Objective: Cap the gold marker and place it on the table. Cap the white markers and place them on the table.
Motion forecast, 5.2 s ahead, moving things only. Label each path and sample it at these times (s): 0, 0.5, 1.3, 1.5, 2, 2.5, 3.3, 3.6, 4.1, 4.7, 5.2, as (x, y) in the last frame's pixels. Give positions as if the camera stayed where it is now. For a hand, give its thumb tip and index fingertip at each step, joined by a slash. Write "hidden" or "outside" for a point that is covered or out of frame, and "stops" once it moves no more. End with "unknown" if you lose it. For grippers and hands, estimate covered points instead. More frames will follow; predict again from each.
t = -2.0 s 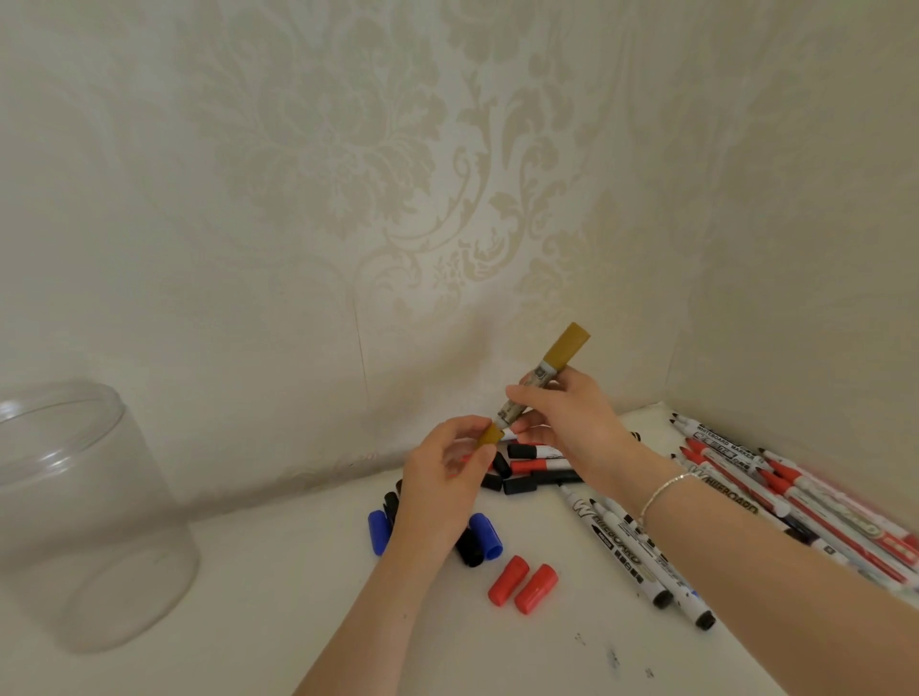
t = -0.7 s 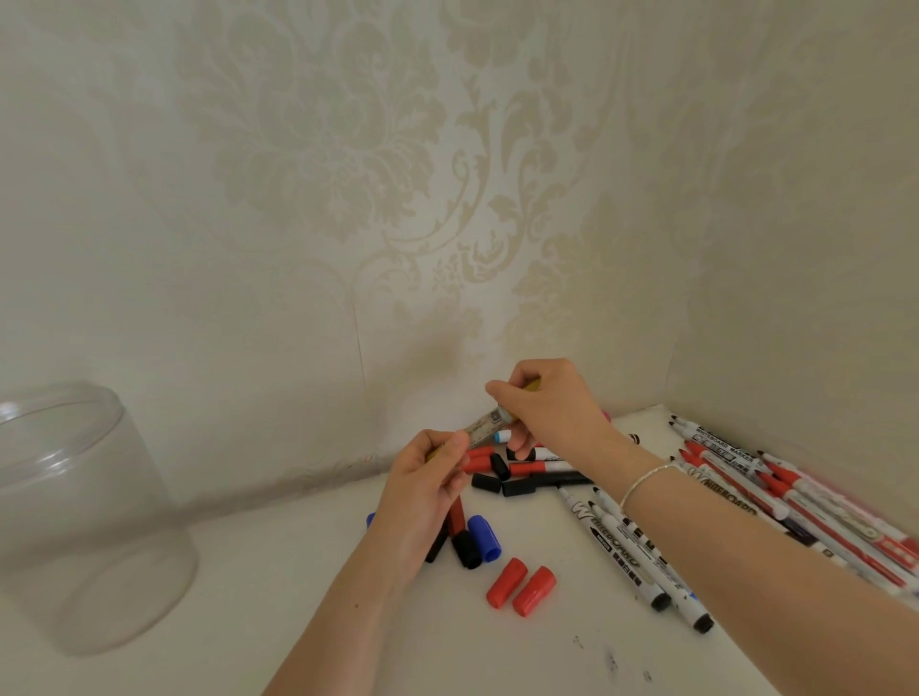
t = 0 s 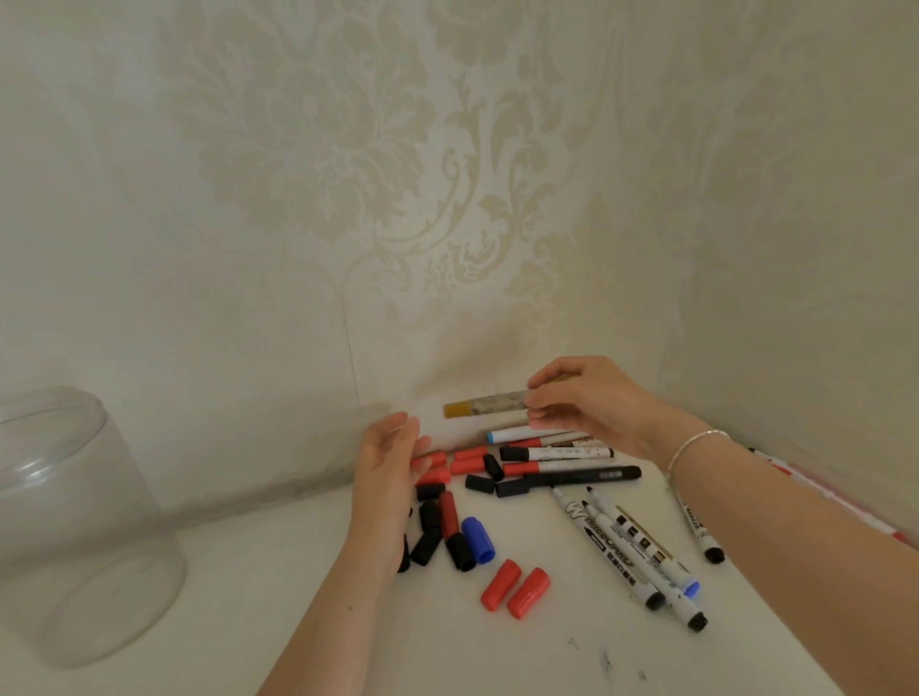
gold marker: (510, 402) (546, 438) (539, 431) (516, 428) (513, 426) (529, 429) (532, 444) (505, 457) stops
white marker with black tip: (609, 550) (609, 550) (609, 550) (609, 550) (609, 550) (609, 550) (609, 550) (575, 592) (545, 501) (545, 476) (509, 445)
black marker cap: (480, 484) (480, 484) (480, 484) (480, 484) (480, 484) (480, 484) (480, 484) (480, 484) (480, 484) (476, 488) (467, 432)
left hand: (415, 420)/(412, 411) (434, 432)/(441, 423) (472, 453)/(471, 422) (489, 450)/(484, 418) (484, 444)/(486, 419) (495, 450)/(501, 419) (479, 464)/(490, 450) (457, 464)/(468, 450) (439, 468)/(453, 465) (476, 477)/(478, 463) (469, 438)/(476, 411)
right hand: (525, 410)/(524, 394) (576, 435)/(552, 425) (563, 431)/(541, 423) (518, 435)/(508, 421) (518, 414)/(515, 427) (529, 437)/(523, 438) (545, 440)/(543, 442) (513, 550)/(525, 536) (512, 443)/(520, 457) (525, 446)/(520, 454) (514, 435)/(498, 434)

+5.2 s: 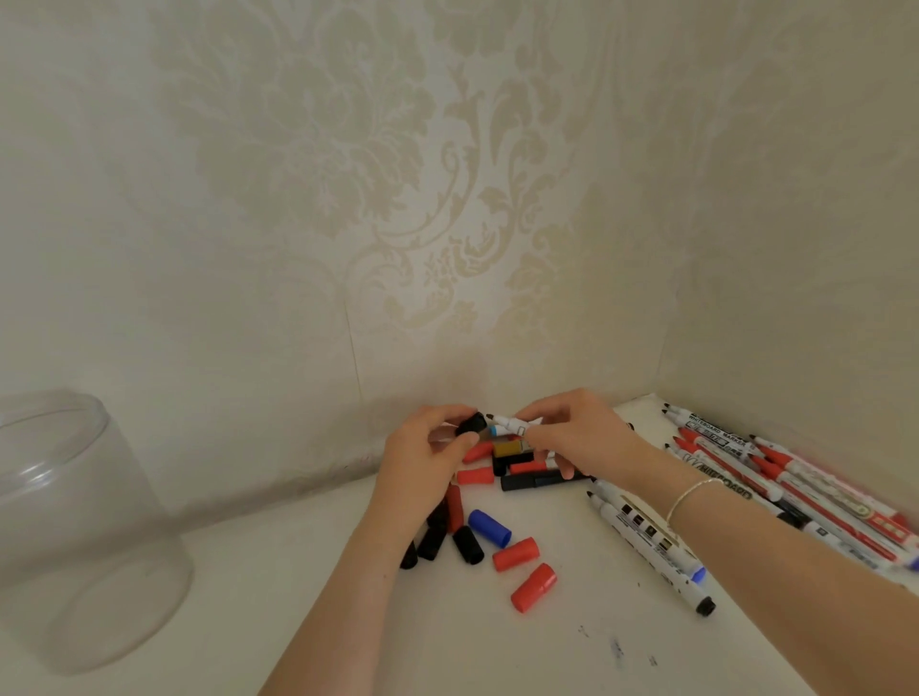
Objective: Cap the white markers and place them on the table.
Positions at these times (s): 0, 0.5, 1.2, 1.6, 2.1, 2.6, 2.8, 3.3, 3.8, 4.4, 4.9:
white marker with black tip: (526, 432) (523, 424) (521, 429) (522, 426) (523, 424) (536, 424) (547, 418) (546, 413) (550, 409) (536, 414) (530, 403)
black marker cap: (471, 425) (470, 418) (479, 425) (470, 422) (481, 417) (455, 432) (489, 482) (499, 502) stops
left hand: (473, 431)/(479, 404) (473, 422)/(474, 398) (484, 423)/(481, 410) (483, 427)/(485, 407) (463, 417)/(458, 395) (469, 436)/(469, 419) (506, 480)/(506, 470) (499, 446)/(489, 444) (498, 446)/(495, 437) (487, 418)/(488, 389) (476, 383)/(480, 379)
right hand: (519, 427)/(502, 426) (517, 426)/(503, 422) (506, 436)/(495, 423) (509, 436)/(495, 423) (514, 429)/(482, 406) (536, 427)/(516, 399) (548, 423)/(537, 402) (545, 421)/(539, 403) (551, 420)/(543, 403) (535, 429)/(526, 410) (532, 419)/(519, 400)

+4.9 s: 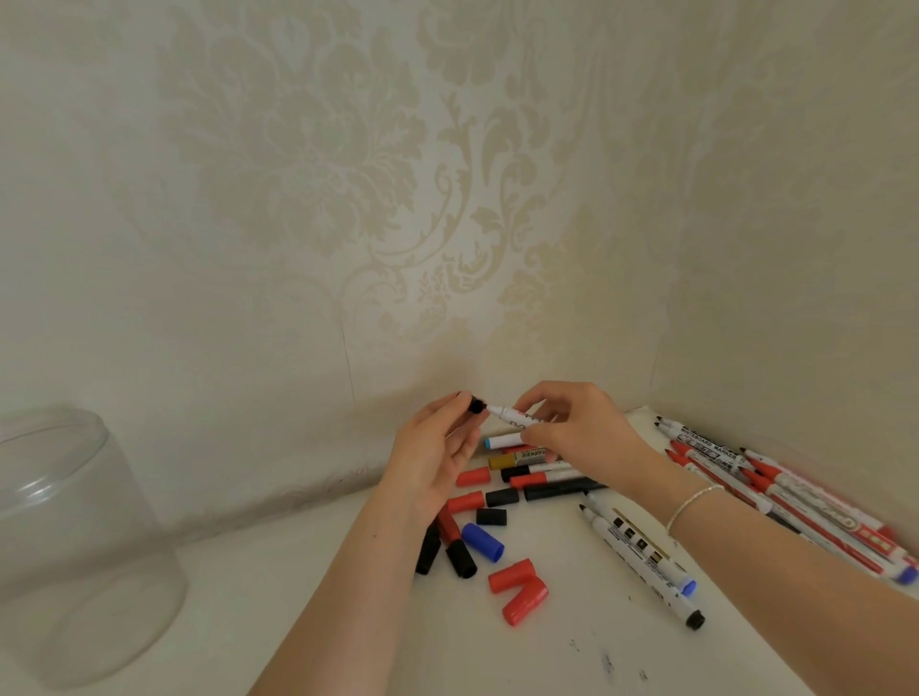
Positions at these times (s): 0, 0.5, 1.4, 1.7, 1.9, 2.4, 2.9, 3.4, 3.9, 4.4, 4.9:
white marker with black tip: (520, 419) (525, 428) (521, 417) (536, 427) (551, 435) (570, 444) (581, 459) (552, 466) stops
white whiteboard marker with bold black label: (716, 501) (716, 501) (716, 501) (716, 501) (716, 501) (716, 501) (714, 506) (623, 449) (570, 437) (546, 440) (540, 434)
black marker cap: (491, 517) (491, 517) (491, 517) (491, 517) (491, 517) (491, 517) (491, 517) (491, 517) (509, 475) (486, 438) (488, 430)
black marker cap: (475, 406) (477, 416) (481, 402) (496, 415) (511, 437) (517, 449) (530, 463) stops
left hand: (469, 398)/(473, 393) (484, 408)/(469, 404) (500, 403)/(497, 384) (518, 420)/(516, 402) (537, 443)/(538, 428) (535, 443)/(533, 428) (551, 458)/(548, 446) (483, 487)/(487, 487) (512, 487)/(503, 474) (493, 451)/(496, 426) (496, 438)/(496, 397)
right hand: (524, 433)/(511, 415) (524, 437)/(509, 421) (511, 423)/(516, 416) (529, 440)/(528, 427) (540, 444)/(529, 435) (658, 438)/(630, 421) (675, 502)/(675, 486) (587, 447)/(588, 433) (563, 447)/(544, 430) (554, 457)/(524, 432) (551, 444)/(520, 426)

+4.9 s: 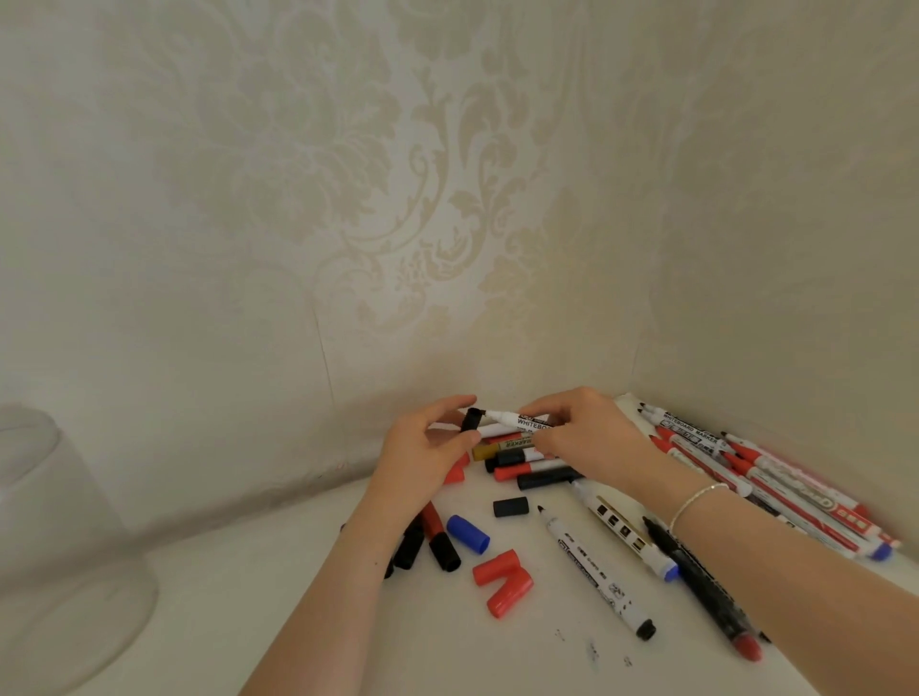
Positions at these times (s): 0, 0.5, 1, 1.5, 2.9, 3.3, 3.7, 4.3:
white marker with black tip and barcode: (596, 573) (596, 573) (596, 573) (596, 573) (586, 590) (597, 502) (548, 460) (537, 447)
black marker cap: (471, 420) (481, 440) (481, 441) (467, 420) (491, 441) stops
black marker cap: (511, 507) (511, 507) (511, 507) (511, 507) (531, 539) (515, 484) (494, 443) (487, 447)
left hand: (479, 428)/(479, 387) (498, 441)/(512, 430) (500, 434)/(501, 443) (485, 412)/(483, 405) (519, 528)/(519, 516) (507, 479)/(512, 465) (491, 448)/(498, 420) (492, 452)/(499, 431)
right hand: (534, 434)/(503, 416) (539, 442)/(502, 429) (527, 440)/(498, 427) (501, 426)/(492, 422) (547, 545)/(554, 523) (547, 458)/(557, 445) (533, 455)/(539, 447) (523, 457)/(507, 440)

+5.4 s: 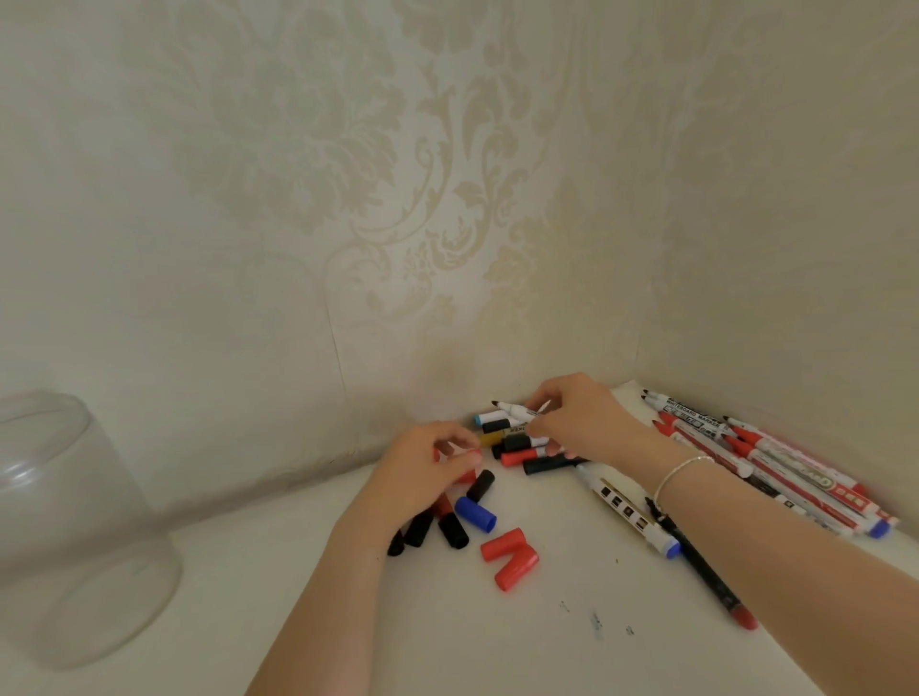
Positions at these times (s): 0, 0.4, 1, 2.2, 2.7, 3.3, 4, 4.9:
white marker with black tip and barcode: (526, 416) (460, 426) (448, 430) (462, 421) (467, 424) (467, 420) (494, 429) (474, 433)
black marker cap: (391, 485) (391, 485) (389, 494) (413, 409) (423, 428) (416, 425) (375, 448) hidden
left hand: (479, 455)/(485, 447) (378, 461)/(394, 456) (409, 481)/(401, 462) (405, 402)/(415, 401) (437, 411)/(445, 423) (447, 408)/(449, 422) (406, 450)/(402, 459) (428, 473)/(433, 463)
right hand: (528, 429)/(521, 417) (478, 440)/(457, 426) (464, 445)/(445, 428) (478, 435)/(457, 418) (471, 429)/(443, 413) (472, 421)/(449, 409) (509, 440)/(489, 425) (495, 444)/(474, 431)

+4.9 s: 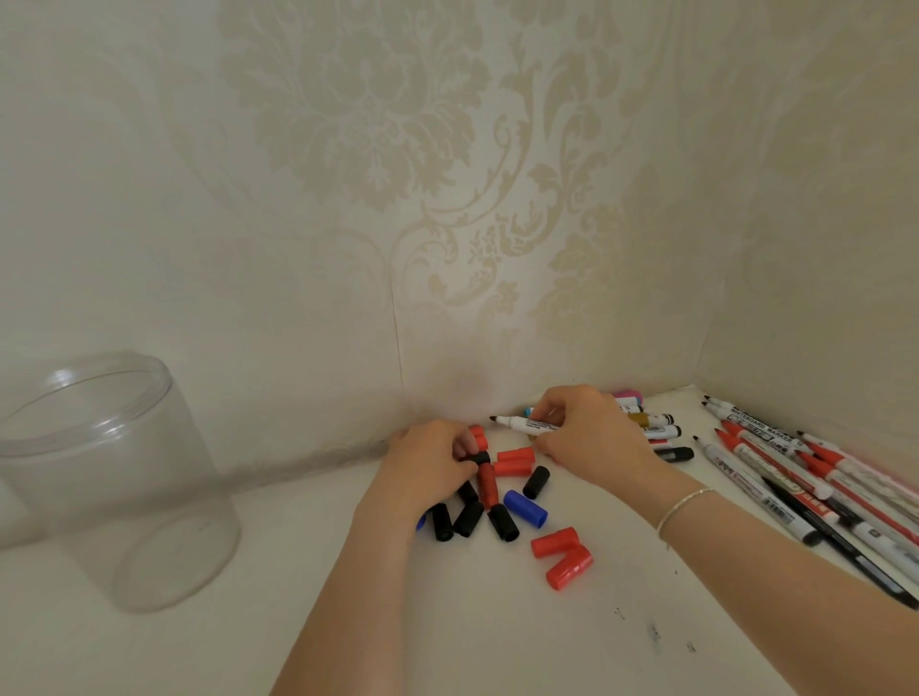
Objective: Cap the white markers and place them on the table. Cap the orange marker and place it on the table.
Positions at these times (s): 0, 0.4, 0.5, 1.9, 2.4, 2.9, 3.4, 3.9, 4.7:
white marker with black tip and barcode: (530, 426) (531, 420) (529, 418) (593, 409) (635, 431) (656, 442) (661, 442) hidden hidden
black marker cap: (477, 459) (480, 416) (478, 408) (552, 414) (591, 436) (610, 442) (609, 445) (608, 450) hidden
white marker with orange tip: hidden hidden hidden (780, 474) (780, 474) (738, 452) (727, 456) (635, 404) (590, 416)
orange marker cap: hidden hidden hidden hidden (476, 434) (476, 434) (476, 434) (496, 431) (530, 425)
left hand: (477, 462)/(482, 452) (475, 418)/(484, 409) (472, 410)/(487, 398) (546, 404)/(557, 372) (610, 431)/(607, 415) (628, 431)/(630, 424) (622, 430)/(634, 427) (532, 417)/(546, 415) (536, 428)/(536, 420)
right hand: (550, 439)/(529, 424) (544, 431)/(530, 419) (541, 430)/(527, 416) (598, 416)/(573, 403) (690, 430)/(675, 406) (740, 438)/(756, 424) (732, 443)/(751, 434) (635, 407)/(630, 398) (590, 414)/(583, 422)

